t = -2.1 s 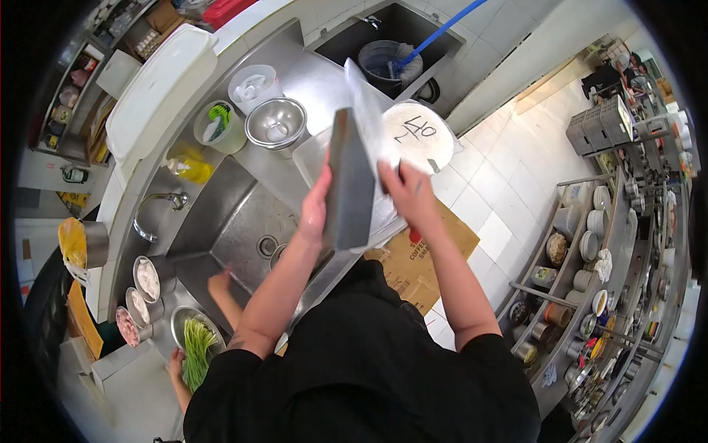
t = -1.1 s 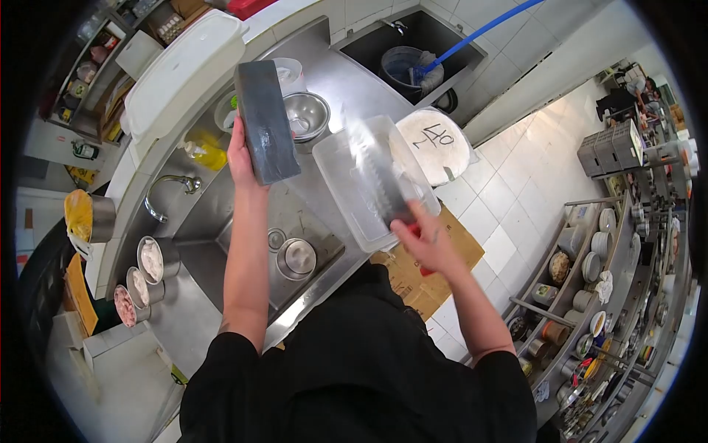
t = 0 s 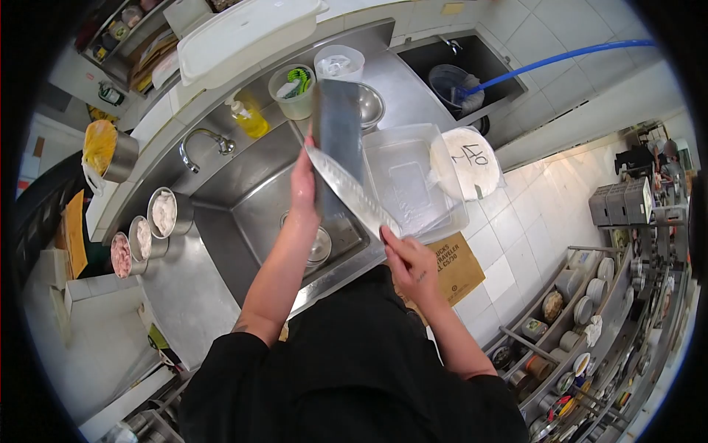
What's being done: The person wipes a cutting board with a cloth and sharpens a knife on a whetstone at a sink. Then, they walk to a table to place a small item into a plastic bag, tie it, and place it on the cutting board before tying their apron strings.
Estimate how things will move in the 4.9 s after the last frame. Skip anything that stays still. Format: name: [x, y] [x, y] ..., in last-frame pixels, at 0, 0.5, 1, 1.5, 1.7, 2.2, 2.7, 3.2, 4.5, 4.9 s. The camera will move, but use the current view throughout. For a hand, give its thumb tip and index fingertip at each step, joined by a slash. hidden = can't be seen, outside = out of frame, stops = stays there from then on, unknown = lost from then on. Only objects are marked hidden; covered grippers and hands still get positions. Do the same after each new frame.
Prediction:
gray rectangular whetstone: [338, 146] [284, 134] [255, 145] [193, 203] [164, 221] [160, 240] [151, 239] [170, 248] [160, 259] [148, 252]
red-handled chef's knife: [367, 207] [353, 228] [323, 210] [238, 218] [237, 249] [238, 266] [254, 269] [210, 249] [206, 249] [248, 267]
left hand: [307, 142]/[334, 136] [256, 131]/[293, 119] [230, 145]/[259, 126] [187, 208]/[195, 184] [156, 226]/[165, 201] [154, 246]/[162, 222] [144, 245]/[153, 223] [171, 244]/[177, 223] [156, 256]/[165, 233] [144, 254]/[144, 231]
right hand: [389, 249]/[385, 228] [376, 265]/[369, 244] [354, 246]/[342, 227] [277, 244]/[257, 228] [275, 269]/[255, 257] [272, 284]/[253, 274] [288, 287]/[270, 277] [248, 268]/[227, 259] [241, 265]/[222, 257] [280, 284]/[262, 274]

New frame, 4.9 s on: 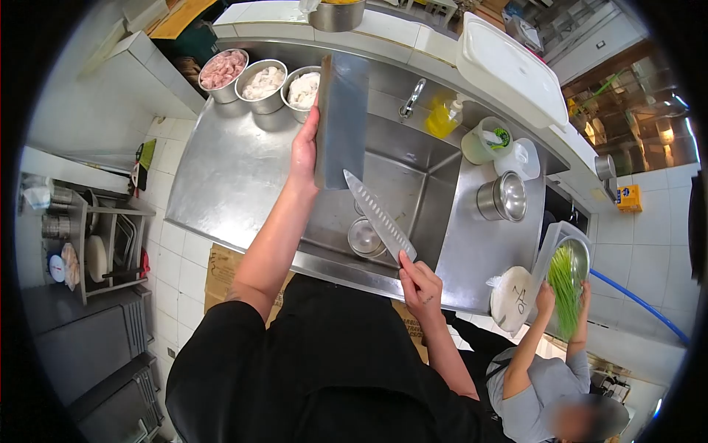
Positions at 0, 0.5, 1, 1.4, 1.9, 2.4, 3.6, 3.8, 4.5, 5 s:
gray rectangular whetstone: [342, 122] [352, 140] [355, 146] [333, 130] [360, 167] [348, 153] [274, 173] stops
red-handled chef's knife: [391, 233] [378, 218] [381, 212] [401, 211] [390, 203] [380, 214] [386, 216] [385, 213] [396, 221] [398, 223]
left hand: [316, 110]/[332, 94] [326, 126]/[342, 111] [329, 127]/[345, 110] [300, 118]/[326, 107] [341, 149]/[355, 132] [321, 135]/[338, 120] [297, 173]/[287, 151] [348, 173]/[358, 174] [382, 194]/[379, 203] [377, 194]/[386, 196]
right hand: [402, 271]/[402, 251] [394, 260]/[391, 239] [395, 253]/[393, 233] [401, 248]/[400, 250] [390, 228]/[400, 238] [383, 238]/[389, 246] [387, 232]/[385, 240] [386, 234]/[385, 243] [400, 248]/[399, 258] [401, 246]/[399, 256]

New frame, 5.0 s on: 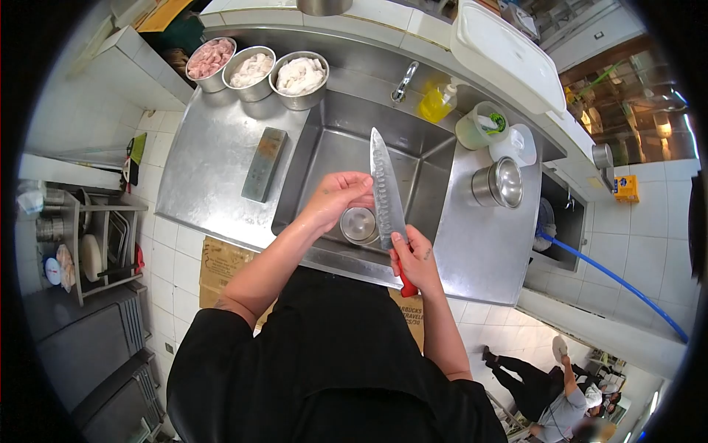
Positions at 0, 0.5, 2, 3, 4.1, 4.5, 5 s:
gray rectangular whetstone: [263, 165] [263, 165] [353, 139] [364, 79] stops
red-handled chef's knife: [391, 209] [411, 215] [394, 226] [420, 254] [384, 144] [415, 175] [371, 137]
left hand: [367, 180]/[377, 182] [314, 164]/[302, 146] [329, 126]/[344, 114] [372, 79]/[382, 66] [384, 141]/[379, 141] [367, 124]/[366, 127] [375, 139]/[373, 143]
right hand: [393, 234]/[392, 244] [409, 232]/[407, 233] [404, 259]/[405, 241] [417, 285]/[424, 273] [396, 170]/[404, 162] [423, 203]/[434, 202] [383, 161]/[392, 158]

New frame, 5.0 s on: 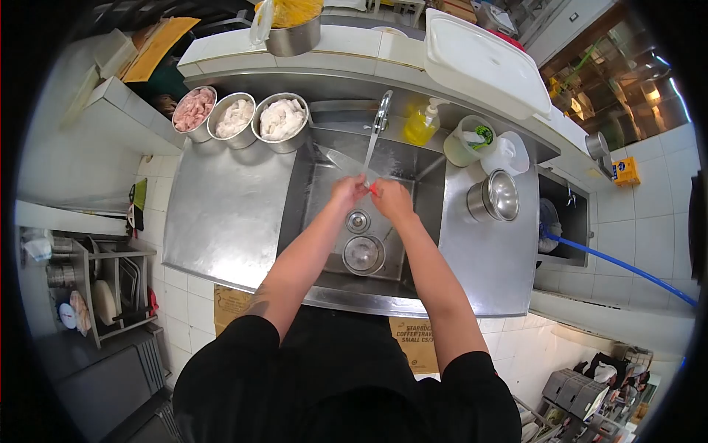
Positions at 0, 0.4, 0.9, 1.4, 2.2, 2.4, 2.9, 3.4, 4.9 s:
red-handled chef's knife: [357, 174] [417, 230] [405, 261] [434, 218] [322, 332] [299, 344] [263, 362] [234, 410] outside
left hand: [363, 173]/[362, 177] [355, 155]/[355, 156] [362, 208]/[358, 189] [359, 233]/[365, 213] [338, 423]/[332, 418] [347, 437]/[339, 435] [389, 427]/[392, 427] outside outside
right hand: [372, 196]/[381, 192] [423, 259]/[430, 259] [412, 283]/[419, 275] [460, 259]/[457, 266] [332, 355]/[342, 355] [310, 345]/[310, 340] [266, 358]/[268, 355] [236, 426]/[232, 425] [159, 323]/[159, 321]

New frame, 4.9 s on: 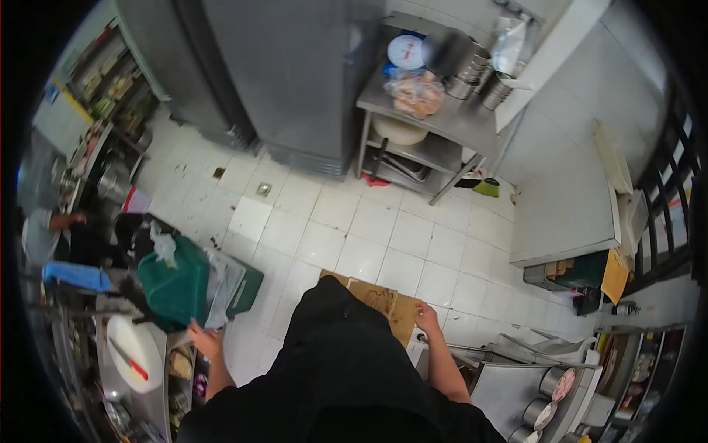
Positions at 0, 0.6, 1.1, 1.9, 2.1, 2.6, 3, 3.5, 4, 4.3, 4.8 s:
clear plastic bag with blue print: hidden hidden hidden [508, 44] [509, 44] [508, 53] [454, 117] [450, 160] [440, 232] [421, 289] [390, 330]
left hand: [206, 330]/[191, 318] [344, 173]/[335, 165] [358, 186]/[353, 184] [399, 195]/[398, 202] [388, 205]/[387, 211] [375, 215]/[372, 217] [429, 136]/[434, 142] [437, 178]/[435, 176] [436, 258]/[431, 252] [412, 344]/[406, 336] [452, 423]/[442, 424]
right hand: [415, 311]/[415, 308] [508, 222]/[506, 226] [510, 159]/[509, 160] [505, 61]/[505, 61] [508, 60]/[508, 61] [496, 81]/[496, 79] [443, 145]/[441, 146] [464, 151]/[459, 150] [425, 207]/[408, 204] [410, 263]/[408, 265] [367, 299]/[370, 299]

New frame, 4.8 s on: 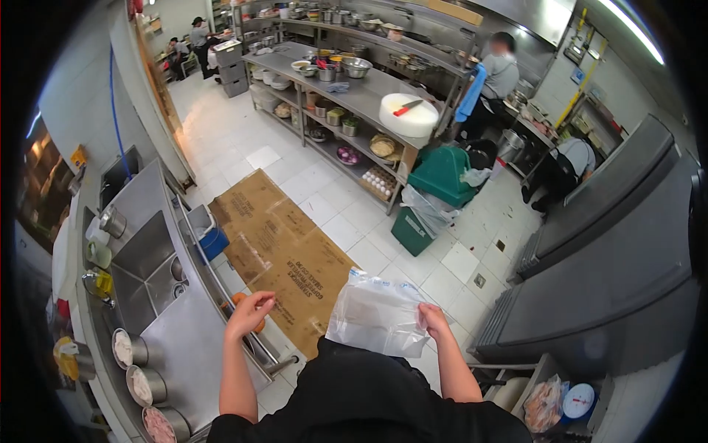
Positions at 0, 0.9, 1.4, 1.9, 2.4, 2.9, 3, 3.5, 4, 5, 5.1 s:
clear plastic bag with blue print: [378, 313] [374, 223] [347, 181] [351, 147] [370, 130] [380, 106] [379, 107] [373, 101] [371, 100] [373, 70] [376, 68]
left hand: [272, 302]/[274, 294] [299, 325]/[297, 331] [281, 270]/[281, 274] [275, 165]/[276, 166] [289, 165]/[287, 168] [332, 120]/[332, 123] [347, 109]/[347, 113] [366, 100]/[368, 102] [364, 96]/[368, 99] [363, 65]/[363, 69] [365, 66]/[365, 68]
right hand: [419, 304]/[415, 307] [383, 204]/[379, 206] [355, 167]/[353, 173] [361, 144]/[359, 149] [374, 127]/[372, 132] [375, 105]/[377, 111] [373, 105]/[376, 111] [370, 97]/[368, 99] [366, 97]/[364, 99] [380, 74]/[391, 71] [373, 71]/[383, 64]

